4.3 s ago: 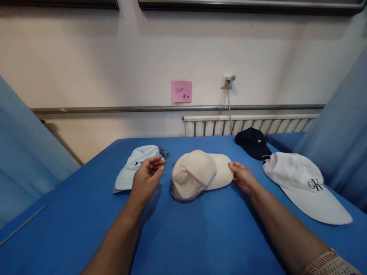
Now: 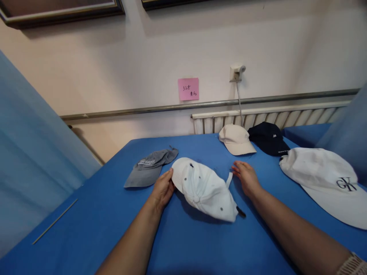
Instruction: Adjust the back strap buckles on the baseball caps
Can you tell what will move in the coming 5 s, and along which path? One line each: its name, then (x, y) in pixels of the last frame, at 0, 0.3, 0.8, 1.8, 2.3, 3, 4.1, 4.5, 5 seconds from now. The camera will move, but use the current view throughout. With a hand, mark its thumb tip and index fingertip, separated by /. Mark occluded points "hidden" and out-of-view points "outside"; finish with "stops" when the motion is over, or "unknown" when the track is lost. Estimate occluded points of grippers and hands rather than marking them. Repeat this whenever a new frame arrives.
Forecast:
pale blue baseball cap: (203, 189) (207, 188) (206, 180) (205, 174) (206, 169) (206, 173) (208, 173) (208, 170) (208, 169)
left hand: (174, 169)/(178, 168) (177, 171)/(181, 169) (188, 173)/(191, 169) (182, 172)/(185, 165) (183, 175)/(180, 167) (188, 178)/(187, 173) (186, 179)/(186, 174) (207, 201)/(211, 201) (200, 201)/(204, 201)
right hand: (236, 162)/(235, 163) (220, 172)/(218, 172) (217, 175)/(218, 175) (224, 168)/(227, 172) (228, 166)/(231, 171) (226, 172)/(225, 171) (234, 167)/(233, 164) (223, 186)/(216, 187) (222, 184)/(216, 184)

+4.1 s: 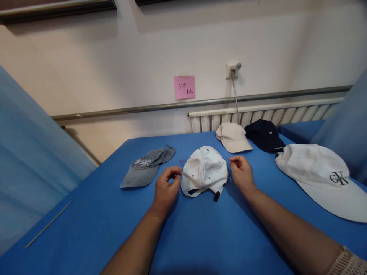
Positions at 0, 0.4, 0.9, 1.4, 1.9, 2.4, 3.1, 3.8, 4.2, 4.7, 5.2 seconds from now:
left hand: (183, 178)/(182, 173) (204, 200)/(208, 199) (197, 199)/(202, 200) (196, 206)/(205, 202) (209, 214)/(214, 209) (209, 212)/(214, 208) (209, 206)/(213, 203) (208, 200)/(211, 199) (208, 195)/(209, 196) stops
right hand: (231, 165)/(229, 162) (220, 184)/(213, 185) (219, 182)/(213, 183) (223, 180)/(216, 180) (217, 201)/(218, 194) (221, 194)/(220, 193) (223, 196)/(219, 195) (224, 197)/(219, 198) (218, 187)/(220, 187) (215, 189)/(216, 188) (216, 189)/(217, 188)

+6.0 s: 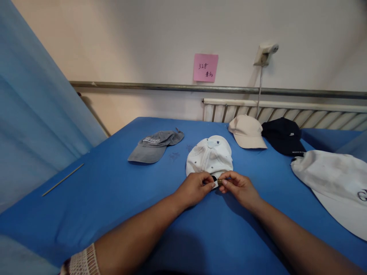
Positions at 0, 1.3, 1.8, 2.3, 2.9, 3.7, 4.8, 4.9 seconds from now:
right hand: (220, 181)/(220, 181) (223, 188)/(219, 188) (223, 189)/(219, 189) (222, 189)/(217, 186) stops

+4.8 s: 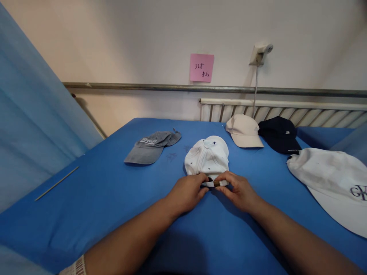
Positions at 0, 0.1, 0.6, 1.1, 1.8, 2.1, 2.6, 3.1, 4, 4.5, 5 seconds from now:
left hand: (207, 190)/(210, 184) (207, 189)/(209, 185) (209, 190)/(212, 186) (215, 193)/(218, 182) (215, 189)/(213, 187) (213, 183)/(208, 181) (213, 182)/(210, 184) (212, 187)/(211, 187) (213, 189)/(210, 186) (214, 190)/(212, 186) (216, 184)/(211, 183)
right hand: (219, 187)/(216, 185) (219, 187)/(216, 186) (218, 189)/(215, 188) (217, 192)/(213, 186) (229, 165)/(226, 173) (231, 164)/(231, 170) (219, 175)/(222, 180) (218, 181)/(221, 184) (220, 176)/(224, 181) (220, 174)/(225, 179) (228, 166)/(229, 173)

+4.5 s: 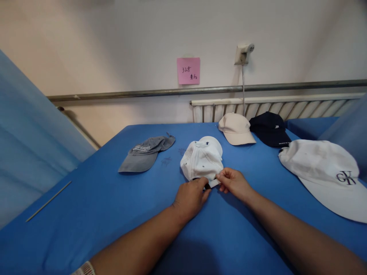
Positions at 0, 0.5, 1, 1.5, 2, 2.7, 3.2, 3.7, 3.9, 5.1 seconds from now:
left hand: (209, 192)/(208, 188) (211, 185)/(207, 185) (212, 182)/(205, 183) (209, 179)/(203, 180) (207, 176)/(203, 179) (211, 180)/(204, 181) (210, 180)/(203, 180) (210, 180)/(203, 180) (210, 179)/(203, 178) (204, 177)/(200, 178)
right hand: (215, 175)/(220, 180) (221, 166)/(223, 173) (224, 167)/(224, 174) (213, 181)/(212, 177) (211, 183)/(210, 179) (211, 178)/(210, 179) (210, 184)/(208, 179) (209, 185)/(208, 181) (209, 182)/(209, 180) (215, 173)/(216, 175)

